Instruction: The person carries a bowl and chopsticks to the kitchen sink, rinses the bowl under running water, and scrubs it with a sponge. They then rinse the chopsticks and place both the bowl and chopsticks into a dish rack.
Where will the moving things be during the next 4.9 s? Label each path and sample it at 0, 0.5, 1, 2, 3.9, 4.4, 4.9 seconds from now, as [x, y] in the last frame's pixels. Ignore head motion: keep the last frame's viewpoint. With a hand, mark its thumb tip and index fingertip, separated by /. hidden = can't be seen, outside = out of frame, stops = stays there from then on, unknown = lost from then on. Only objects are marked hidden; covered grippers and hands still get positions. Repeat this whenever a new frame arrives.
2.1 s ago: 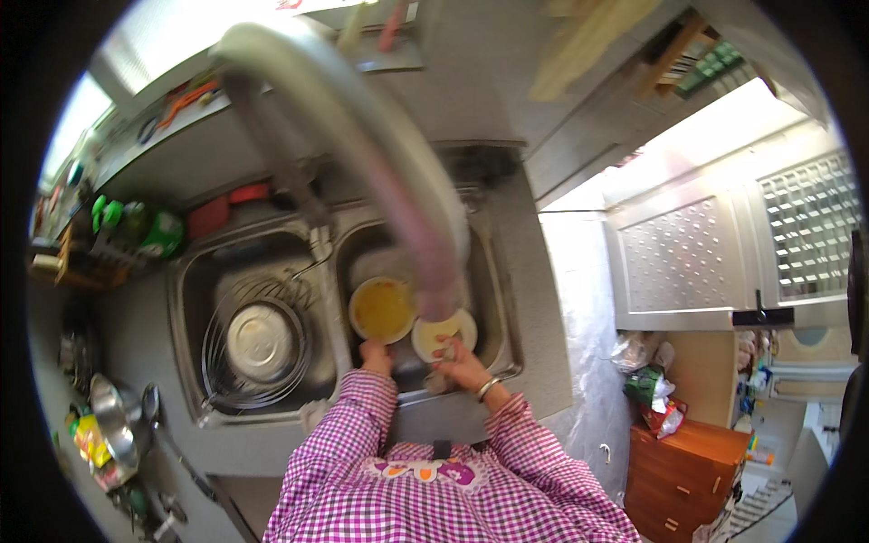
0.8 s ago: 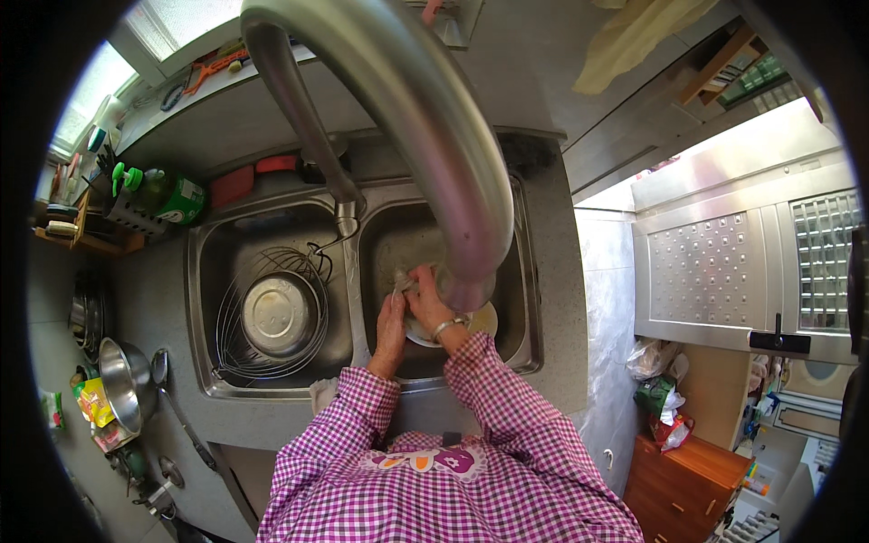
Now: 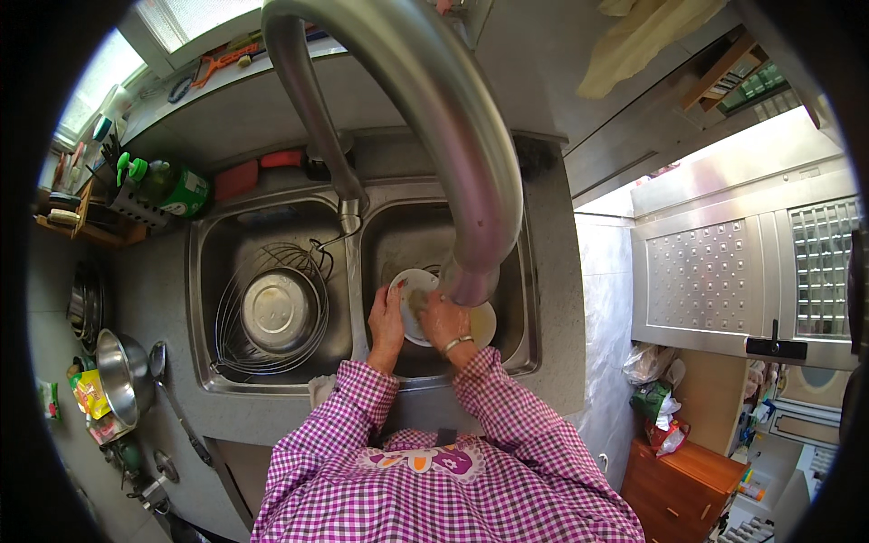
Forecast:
white ceramic bowl with red mark: [417, 304] [414, 305] [412, 305] [433, 310] [421, 312] [404, 305] [407, 310]
brownish dishcloth: [420, 301] [415, 304] [427, 304] hidden [450, 327] [431, 305] [431, 304]
right hand: [420, 308]/[430, 292] [422, 308]/[426, 295] [417, 317]/[424, 308] [461, 288]/[451, 283] [449, 306]/[451, 285] [441, 291]/[444, 286] [437, 307]/[443, 304]

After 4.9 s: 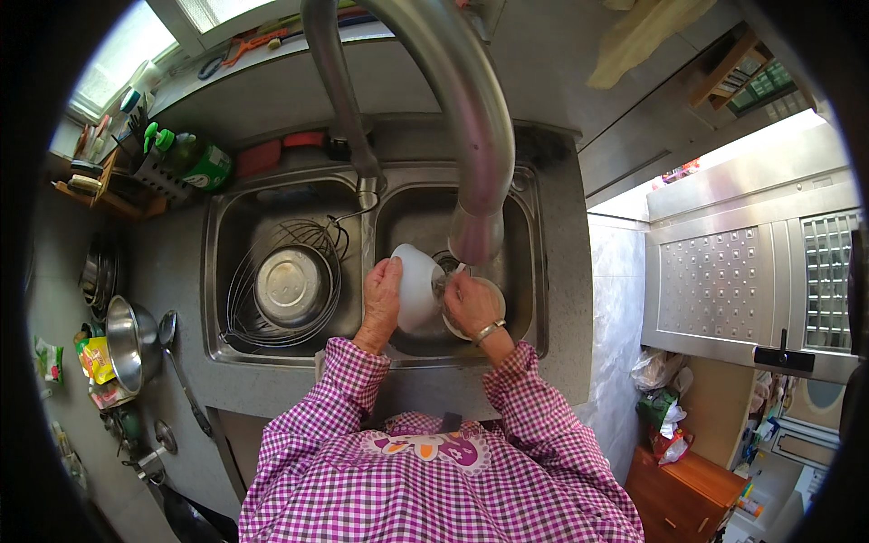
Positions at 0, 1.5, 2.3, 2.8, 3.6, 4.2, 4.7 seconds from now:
white ceramic bowl with red mark: [417, 288] [423, 282] [418, 283] [421, 306] [437, 326] [436, 326] [430, 290]
brownish dishcloth: [441, 285] [434, 285] [450, 284] [472, 321] [477, 344] [475, 348] [452, 331]
shallow stainless steel bowl: [292, 285] [292, 285] [292, 285] [292, 285] [301, 282] [203, 273] [194, 277]
left hand: [397, 261]/[406, 268] [391, 271]/[405, 270] [422, 297]/[417, 269] [415, 335]/[411, 302] [276, 306]/[282, 304] [181, 310]/[185, 306] [174, 309]/[181, 308]
right hand: [447, 287]/[453, 285] [415, 316]/[412, 292] [459, 274]/[456, 251] [461, 279]/[446, 281] [474, 306]/[457, 301] [475, 313]/[458, 307] [473, 295]/[456, 286]

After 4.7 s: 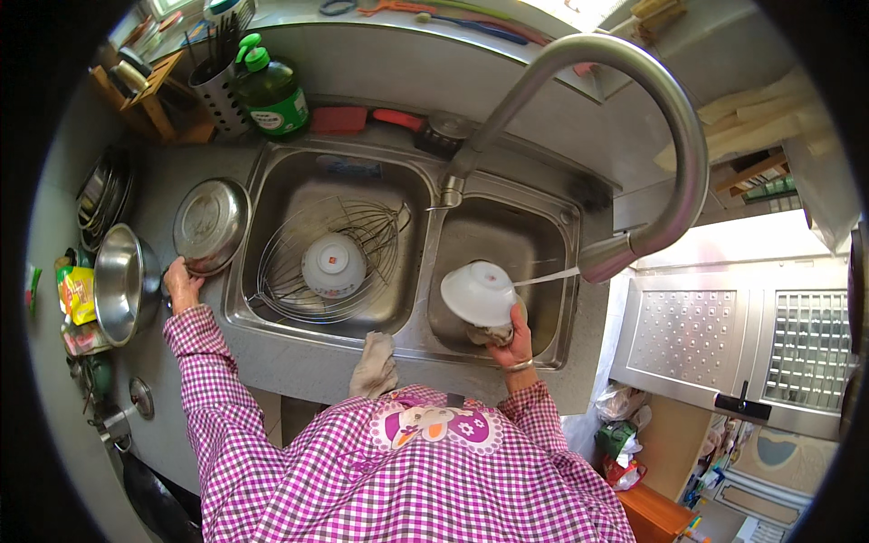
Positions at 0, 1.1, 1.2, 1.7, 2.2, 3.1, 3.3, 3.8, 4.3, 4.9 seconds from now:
white ceramic bowl with red mark: [479, 293] [359, 253] [341, 248] [324, 260] [323, 259] [338, 258] stops
white ceramic bowl: [513, 312] [513, 312] [513, 312] [498, 318] [480, 318] [472, 285] [473, 291] [474, 291] [470, 290] [487, 294]
brownish dishcloth: [489, 334] [487, 328] [493, 332] [510, 336] [494, 333] [483, 280] [462, 287] [468, 296] [461, 313] hidden
left hand: [180, 255]/[187, 256] [324, 254]/[330, 247] [307, 251]/[313, 244] [294, 260]/[297, 255] [293, 254]/[286, 255] [458, 270]/[458, 267] [450, 268]/[454, 266] [457, 269]/[452, 266] [460, 271]/[451, 266] [466, 267]/[477, 269]
right hand: [516, 305]/[498, 294] [499, 311]/[486, 309] [504, 312]/[491, 310] [516, 326]/[530, 314] [497, 313]/[499, 308] [480, 295]/[488, 282] [460, 298]/[460, 283] [464, 303]/[464, 284] [466, 320]/[464, 302] [523, 275]/[506, 271]

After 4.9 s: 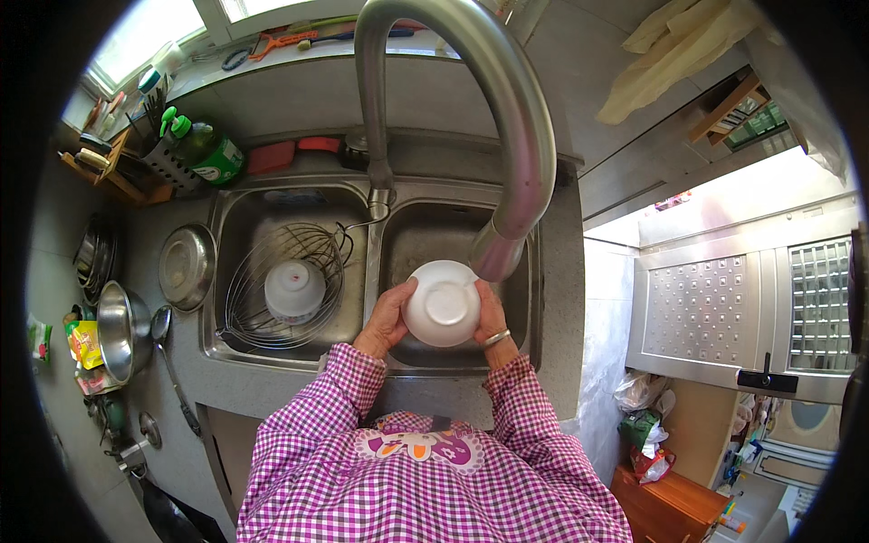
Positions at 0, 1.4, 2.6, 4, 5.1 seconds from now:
white ceramic bowl: [441, 303] [439, 305] [433, 298] [460, 295] [297, 287]
brownish dishcloth: hidden hidden [459, 294] [476, 344] [464, 316]
left hand: [410, 278]/[427, 278] [415, 284]/[426, 280] [427, 277]/[439, 288] [444, 302]/[443, 295] [277, 279]/[270, 281]
right hand: [476, 277]/[460, 275] [473, 280]/[465, 277] [456, 289]/[461, 282] [479, 322]/[473, 321] [475, 297]/[471, 293]

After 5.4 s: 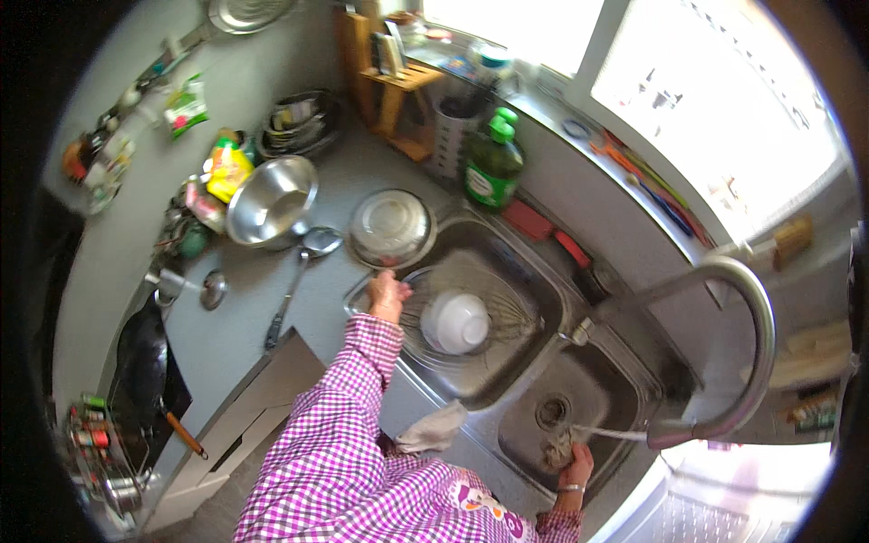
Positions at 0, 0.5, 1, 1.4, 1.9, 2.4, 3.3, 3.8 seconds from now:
brownish dishcloth: [559, 447] [554, 444] [561, 438] [565, 416] [528, 420] [561, 433] [566, 426] [524, 449]
shallow stainless steel bowl: [391, 228] [391, 223] [459, 314] [448, 312] [461, 317] stops
left hand: [391, 271]/[395, 275] [391, 254]/[390, 248] [430, 330]/[437, 323] [408, 315]/[411, 318] [543, 383]/[546, 410] [577, 431]/[574, 432] [570, 456]/[573, 445] [555, 351]/[547, 345]
right hand: [578, 443]/[574, 439] [575, 439]/[571, 434] [579, 437]/[574, 434] [586, 412]/[584, 413] [552, 427]/[550, 424] [587, 423]/[583, 416] [568, 418]/[568, 413] [543, 422]/[538, 426]

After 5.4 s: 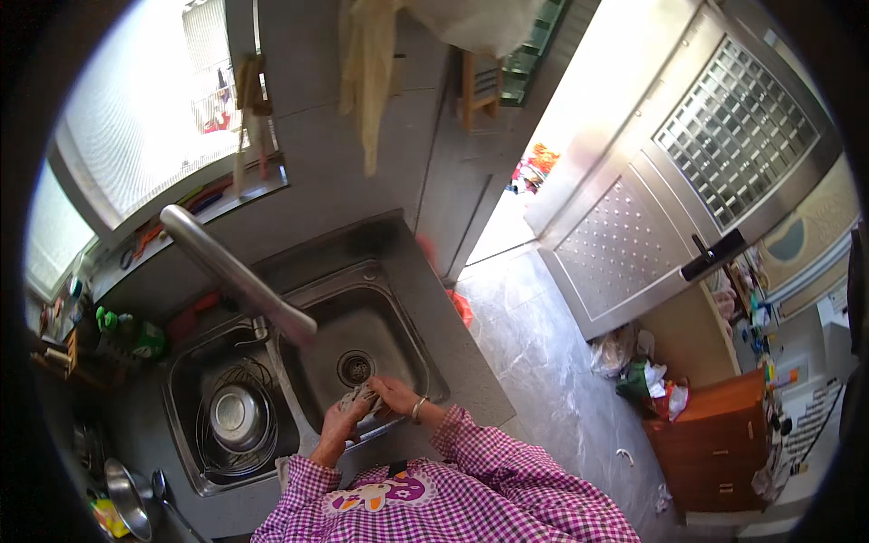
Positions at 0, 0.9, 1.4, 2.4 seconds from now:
brownish dishcloth: [361, 400] [367, 417] [472, 338] [397, 436]
pale beige rag: [284, 470] hidden hidden [300, 485]
left hand: [363, 403]/[365, 402] [357, 402]/[360, 397] [449, 352]/[459, 338] [346, 510]/[338, 508]
right hand: [369, 380]/[367, 381] [383, 436]/[382, 421] [478, 363]/[480, 352] [372, 478]/[366, 471]

